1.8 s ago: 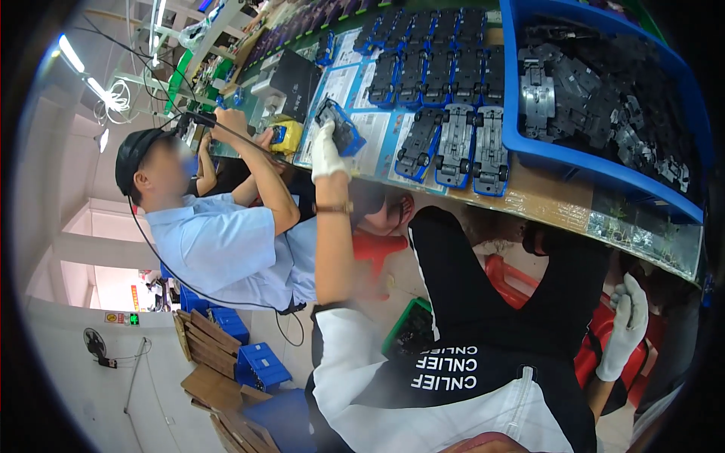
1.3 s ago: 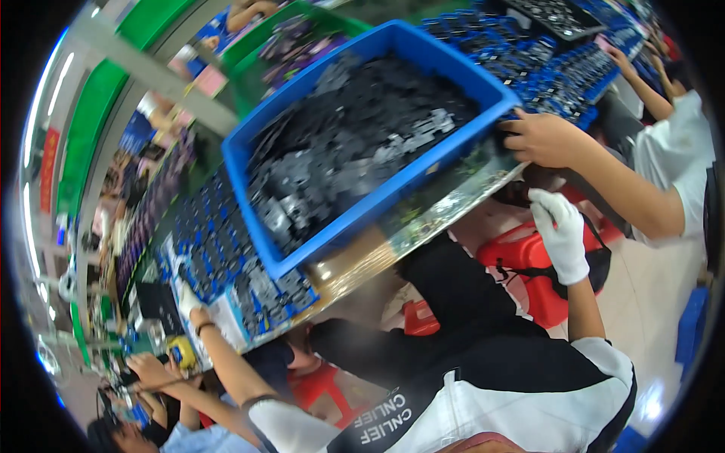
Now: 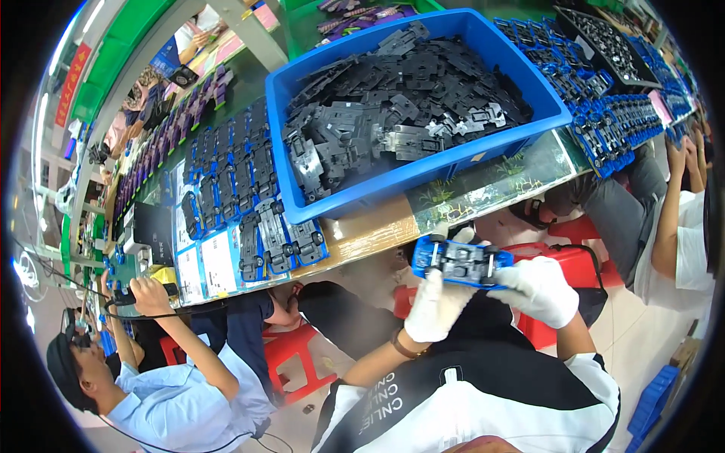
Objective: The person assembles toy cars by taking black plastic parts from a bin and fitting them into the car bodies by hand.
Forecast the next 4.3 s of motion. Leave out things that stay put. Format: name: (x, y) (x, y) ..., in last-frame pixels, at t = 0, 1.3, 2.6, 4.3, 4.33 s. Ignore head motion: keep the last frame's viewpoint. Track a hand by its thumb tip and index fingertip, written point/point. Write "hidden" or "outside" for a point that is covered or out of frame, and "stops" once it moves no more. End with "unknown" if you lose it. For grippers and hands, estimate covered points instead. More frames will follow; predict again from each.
blue toy car body: (462, 262) (407, 289) (415, 280) (390, 285) (391, 285)
black plastic chassis plate: hidden hidden (401, 245) (391, 287) (392, 287)
left hand: (434, 276)/(450, 230) (341, 284)/(395, 257) (341, 288)/(396, 245) (381, 284)/(363, 249) (380, 285)/(362, 250)
right hand: (497, 295)/(500, 280) (481, 85)/(467, 66) (426, 262)/(411, 230) (426, 290)/(420, 257) (425, 291)/(420, 257)

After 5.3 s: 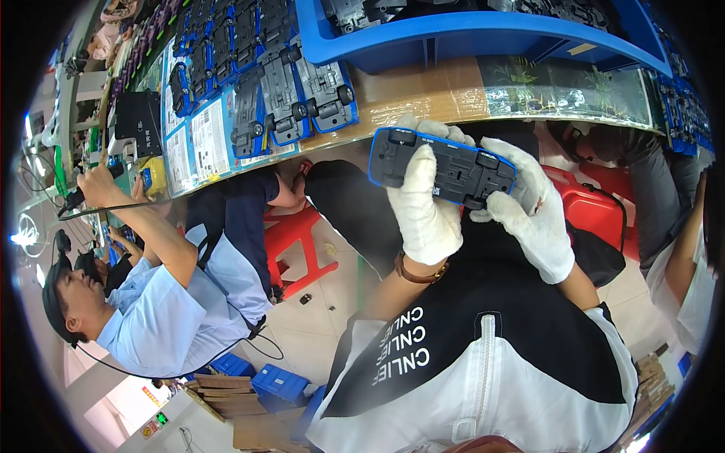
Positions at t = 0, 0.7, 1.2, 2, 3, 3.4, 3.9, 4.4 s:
blue toy car body: (442, 169) (440, 167) (191, 158) hidden (148, 102) (148, 102) (148, 102) hidden
black plastic chassis plate: (442, 171) (440, 171) (175, 168) hidden (155, 95) (155, 95) hidden hidden
blue toy car body: hidden hidden hidden hidden (489, 163) (475, 186) (470, 187) (469, 182)
left hand: (430, 154)/(410, 116) (452, 174)/(433, 138) (182, 168)/(181, 162) (154, 122)/(151, 121) (457, 160)/(472, 118) (444, 183)/(465, 137) (432, 180)/(460, 143) (408, 182)/(457, 129)
right hand: (492, 199)/(488, 145) (483, 209)/(485, 153) (529, 183)/(521, 148) (637, 162)/(648, 154) (596, 203)/(603, 188) outside outside (572, 2)/outside

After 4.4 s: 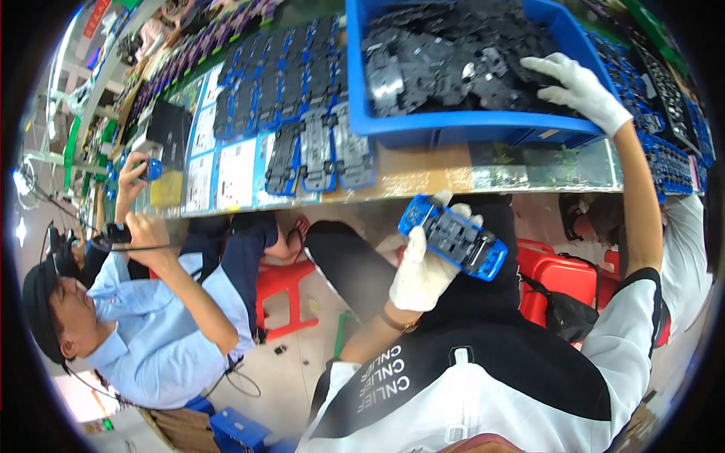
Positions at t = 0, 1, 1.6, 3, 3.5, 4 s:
blue toy car body: (453, 237) (454, 223) (442, 231) (435, 228) (345, 236) (212, 123)
black plastic chassis plate: (537, 75) (456, 220) (442, 234) (434, 231) (341, 238) (210, 123)
left hand: (409, 232)/(447, 198) (417, 247)/(446, 186) (436, 231)/(419, 187) (421, 217)/(423, 194) (333, 231)/(322, 205) (206, 144)/(206, 131)
right hand: (548, 91)/(529, 62) (467, 253)/(453, 205) (472, 257)/(468, 209) (467, 254)/(469, 213) (460, 273)/(460, 221) (534, 239)/(531, 227)

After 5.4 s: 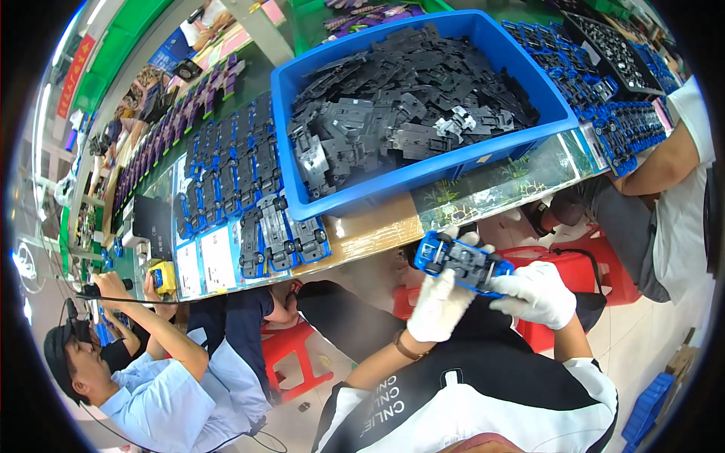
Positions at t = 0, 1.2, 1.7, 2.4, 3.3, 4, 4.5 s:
blue toy car body: (463, 264) (410, 296) (404, 297) (400, 282) (392, 279) (395, 289) (397, 277)
black plastic chassis plate: hidden (503, 108) (496, 110) (415, 275) (392, 280) (395, 291) (398, 279)
left hand: (449, 275)/(459, 232) (378, 300)/(398, 263) (371, 302)/(393, 262) (354, 304)/(391, 246) (389, 278)/(373, 245) (393, 288)/(369, 255) (390, 278)/(374, 252)
right hand: (500, 304)/(500, 288) (530, 112)/(510, 93) (513, 130)/(502, 101) (442, 290)/(428, 242) (437, 285)/(440, 233) (429, 295)/(428, 253) (435, 287)/(430, 252)

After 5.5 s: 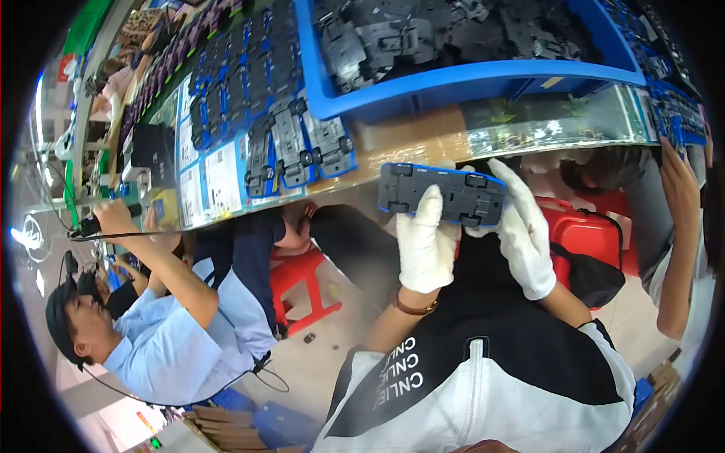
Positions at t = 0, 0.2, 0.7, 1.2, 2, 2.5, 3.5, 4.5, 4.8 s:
blue toy car body: (442, 195) (430, 201) (424, 210) (432, 209) (217, 211) (187, 138) (178, 146) stops
black plastic chassis plate: (442, 196) (430, 202) (424, 213) (432, 212) (212, 214) (198, 190) (177, 145) stops
blue toy car body: hidden hidden hidden hidden hidden hidden (567, 178) (451, 216) (444, 211)
black plastic chassis plate: hidden hidden hidden hidden hidden hidden hidden (555, 32) (568, 105)
left hand: (438, 195)/(430, 168) (420, 200)/(415, 170) (431, 207)/(401, 175) (422, 208)/(412, 172) (204, 220)/(194, 211) (194, 149)/(196, 139) (511, 224)/(509, 165) (412, 220)/(447, 177) (382, 224)/(441, 173)
right hand: (508, 214)/(496, 166) (483, 223)/(486, 168) (475, 218)/(470, 171) (505, 224)/(479, 180) (505, 216)/(494, 191) (563, 214)/(561, 194) (585, 218)/(592, 209) (573, 31)/(574, 20) (571, 119)/(563, 63)

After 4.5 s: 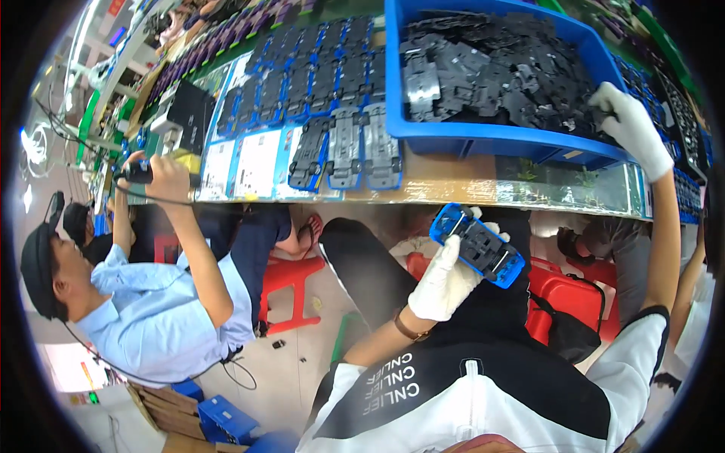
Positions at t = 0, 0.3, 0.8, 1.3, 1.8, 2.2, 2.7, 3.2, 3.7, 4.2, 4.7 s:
blue toy car body: (477, 245) (476, 239) (476, 234) (466, 235) (462, 239) (458, 244) (458, 246) (275, 157) (261, 156) (284, 151) (284, 151)
black plastic chassis plate: (589, 113) (587, 175) (480, 233) (466, 237) (461, 242) (457, 248) (455, 250) (274, 157) (260, 156) (284, 150) (284, 150)
blue toy car body: hidden hidden hidden hidden hidden hidden hidden hidden (659, 213) (608, 238) (480, 240)
left hand: (447, 239)/(478, 213) (422, 236)/(474, 208) (435, 247)/(476, 205) (468, 231)/(463, 200) (466, 237)/(458, 199) (470, 246)/(456, 204) (457, 250)/(447, 225) (266, 149)/(262, 145) (250, 146)/(243, 139) (523, 274)/(509, 214) (470, 239)/(474, 209)
right hand: (604, 116)/(607, 107) (586, 186)/(591, 142) (486, 261)/(485, 222) (507, 260)/(518, 213) (507, 254)/(497, 221) (508, 254)/(495, 226) (479, 278)/(495, 233) (544, 253)/(543, 232) (648, 228)/(662, 226) (608, 274)/(616, 270) (597, 118)/(592, 102)

